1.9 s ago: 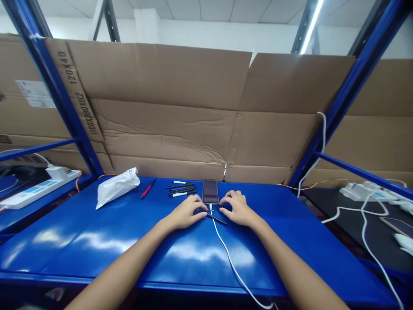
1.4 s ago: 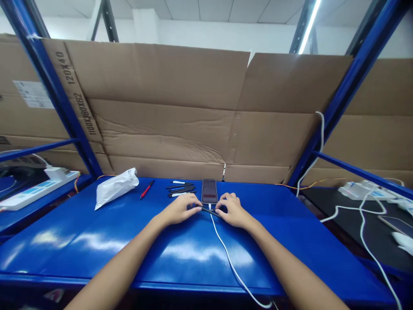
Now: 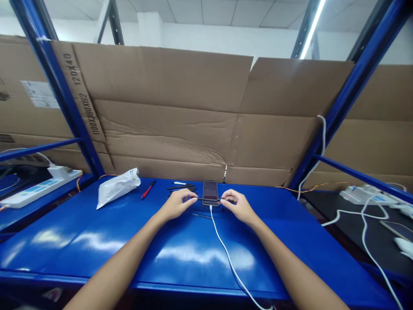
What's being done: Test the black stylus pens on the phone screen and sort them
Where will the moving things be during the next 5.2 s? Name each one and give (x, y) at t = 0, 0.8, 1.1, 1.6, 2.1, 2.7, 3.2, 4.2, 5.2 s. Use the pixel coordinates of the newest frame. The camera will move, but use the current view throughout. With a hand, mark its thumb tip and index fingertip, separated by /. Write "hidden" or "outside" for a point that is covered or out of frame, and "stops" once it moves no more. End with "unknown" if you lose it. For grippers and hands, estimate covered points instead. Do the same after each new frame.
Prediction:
black stylus pen: (208, 200) (197, 194) (203, 203) (203, 207) (203, 205) (200, 199) (206, 200) (207, 203) (201, 198)
left hand: (197, 198)/(198, 198) (194, 193)/(197, 194) (197, 204)/(199, 203) (199, 209)/(205, 208) (201, 209)/(205, 208) (204, 203)/(201, 209) (205, 205)/(205, 201) (206, 203)/(204, 210) (195, 198)/(199, 198)
right hand: (221, 200)/(223, 199) (213, 203)/(211, 204) (209, 209)/(208, 208) (209, 210)/(207, 209) (208, 209)/(208, 210) (206, 208)/(203, 206) (213, 199)/(215, 199) (212, 200)/(215, 201) (211, 216)/(211, 216)

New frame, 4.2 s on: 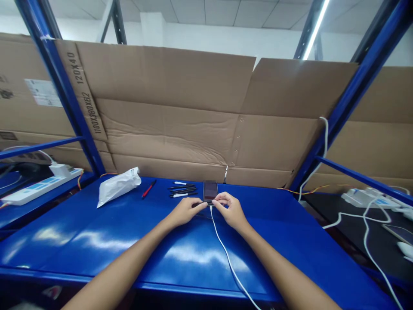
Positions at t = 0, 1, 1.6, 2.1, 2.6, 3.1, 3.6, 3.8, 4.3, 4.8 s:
left hand: (207, 203)/(205, 210) (196, 198)/(199, 198) (198, 202)/(202, 201) (204, 206)/(208, 204) stops
right hand: (213, 200)/(216, 201) (212, 216)/(212, 217) (224, 205)/(224, 206) (217, 208)/(215, 208) stops

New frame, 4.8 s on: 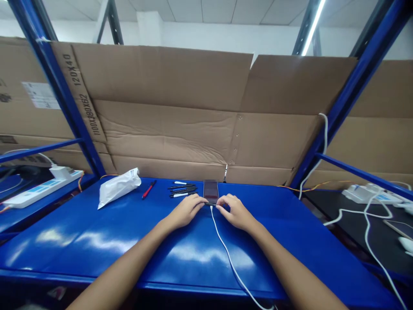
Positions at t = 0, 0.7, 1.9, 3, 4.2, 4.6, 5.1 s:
right hand: (218, 206)/(218, 208) (220, 211)/(218, 205) (218, 204)/(217, 204) (215, 205)/(221, 218) (216, 205)/(218, 212) (216, 202)/(224, 217) (217, 202)/(222, 216)

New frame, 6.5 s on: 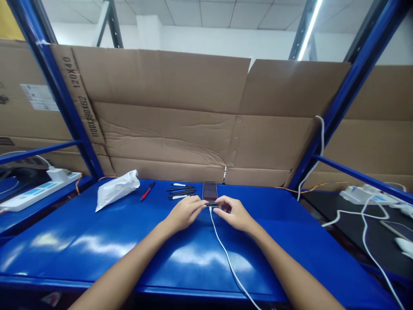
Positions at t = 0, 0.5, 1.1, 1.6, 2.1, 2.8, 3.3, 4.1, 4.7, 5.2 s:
black stylus pen: (212, 204) (211, 206) (209, 198) (209, 202) (210, 201) (243, 191) stops
white and black pen: (180, 196) (180, 196) hidden hidden hidden (182, 196) (187, 193) (211, 209) stops
left hand: (204, 207)/(209, 203) (204, 209)/(209, 206) (200, 196)/(199, 188) (199, 194)/(198, 185) (200, 193)/(197, 183) (183, 198)/(182, 194) (183, 192)/(183, 195) (206, 212)/(211, 212) stops
right hand: (214, 209)/(214, 207) (216, 208)/(216, 212) (219, 200)/(218, 204) (214, 206)/(215, 211) (216, 204)/(215, 208) (253, 194)/(252, 193) (252, 190)/(252, 189) (215, 208)/(219, 219) (215, 209)/(217, 213) (214, 209)/(215, 214)

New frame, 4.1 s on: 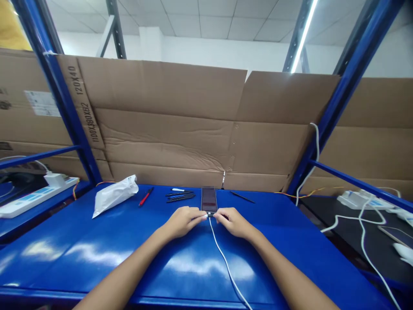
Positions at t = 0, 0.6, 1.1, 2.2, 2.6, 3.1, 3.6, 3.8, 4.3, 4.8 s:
white and black pen: (210, 214) (210, 214) (210, 215) (210, 216) (205, 215) (201, 217) (198, 219) (194, 218) (198, 215) (199, 212)
left hand: (205, 218)/(210, 217) (206, 219)/(211, 216) (207, 218)/(210, 217) (207, 218)/(210, 218) (201, 212)/(197, 220) (204, 216)/(205, 218) (202, 218)/(201, 220) (198, 215)/(196, 218) (198, 215)/(198, 216) (198, 213)/(201, 212)
right hand: (214, 213)/(218, 225) (214, 215)/(216, 219) (213, 215)/(214, 220) (213, 214)/(218, 226) (215, 215)/(211, 216) (219, 211)/(217, 215) (216, 216)/(215, 221) (216, 220)/(214, 222) (222, 220)/(219, 221) (219, 220)/(216, 214)

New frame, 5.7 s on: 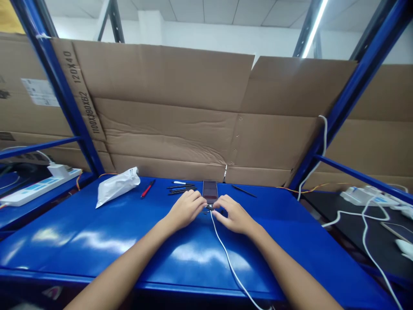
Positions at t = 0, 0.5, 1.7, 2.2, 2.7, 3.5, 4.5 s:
white and black pen: (207, 207) (203, 203) (207, 205) (223, 199) (214, 202) (208, 221) (210, 225)
small black pen cap: (212, 208) (218, 214) (216, 213) (216, 213) (216, 213) hidden hidden
left hand: (206, 205)/(205, 206) (200, 200)/(199, 202) (198, 195)/(193, 205) (198, 195)/(196, 199) (202, 199)/(206, 195) (202, 224)/(203, 223) (206, 213)/(207, 215)
right hand: (214, 212)/(213, 212) (218, 217)/(218, 215) (214, 210)/(216, 212) (216, 203)/(215, 204) (220, 206)/(215, 204) (210, 225)/(214, 224) (214, 213)/(212, 210)

